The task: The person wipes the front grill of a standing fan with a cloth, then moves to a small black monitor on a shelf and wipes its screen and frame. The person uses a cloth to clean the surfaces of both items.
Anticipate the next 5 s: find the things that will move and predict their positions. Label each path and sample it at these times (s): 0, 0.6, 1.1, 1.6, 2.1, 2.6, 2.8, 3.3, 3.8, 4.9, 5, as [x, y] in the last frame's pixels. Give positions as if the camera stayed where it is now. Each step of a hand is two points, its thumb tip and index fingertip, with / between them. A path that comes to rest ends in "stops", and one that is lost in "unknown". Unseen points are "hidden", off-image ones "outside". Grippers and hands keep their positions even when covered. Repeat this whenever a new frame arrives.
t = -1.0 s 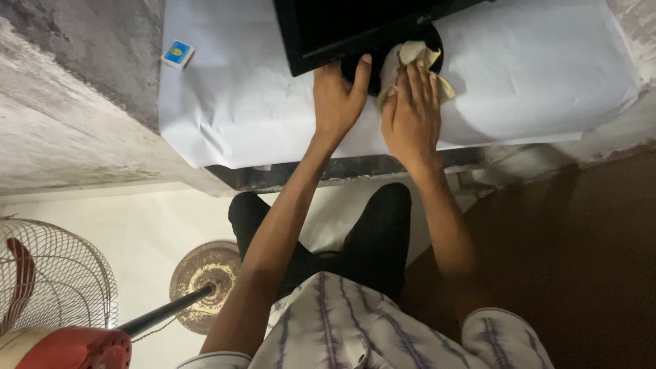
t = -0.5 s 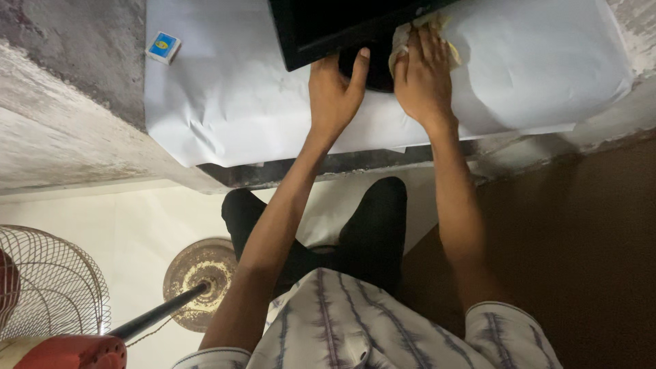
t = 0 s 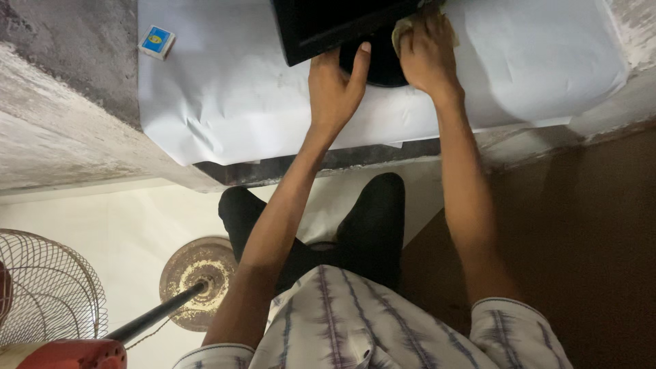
pale yellow cloth: [422, 31] [428, 20] [428, 19] [425, 24] [421, 29] [418, 34] [419, 40] [419, 47] [415, 46] [418, 41] [419, 40]
right hand: [409, 35]/[412, 18] [410, 23]/[414, 27] [404, 19]/[411, 18] [408, 13]/[413, 9] [403, 20]/[409, 17] [406, 39]/[405, 24] [404, 51]/[411, 24] [401, 67]/[408, 42] [401, 65]/[408, 35] [408, 43]/[408, 17] [407, 42]/[407, 17]

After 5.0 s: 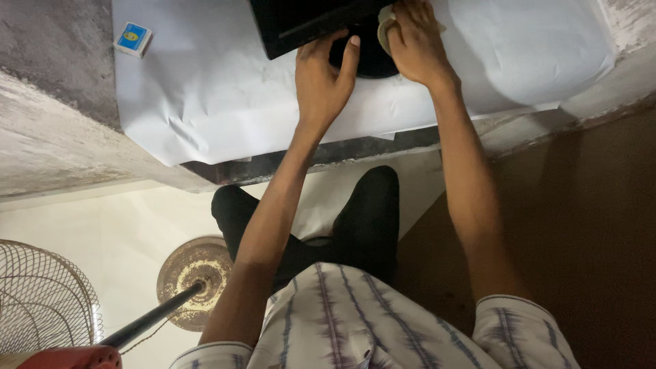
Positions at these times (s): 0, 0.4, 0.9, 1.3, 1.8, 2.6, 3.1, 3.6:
pale yellow cloth: [406, 24] [408, 20] hidden hidden hidden hidden hidden [419, 6]
right hand: [394, 26]/outside [398, 17]/[395, 10] [390, 7]/[396, 22] [393, 2]/[401, 20] [397, 2]/[402, 12] [393, 10]/[399, 15] [399, 1]/outside [393, 4]/[398, 4]

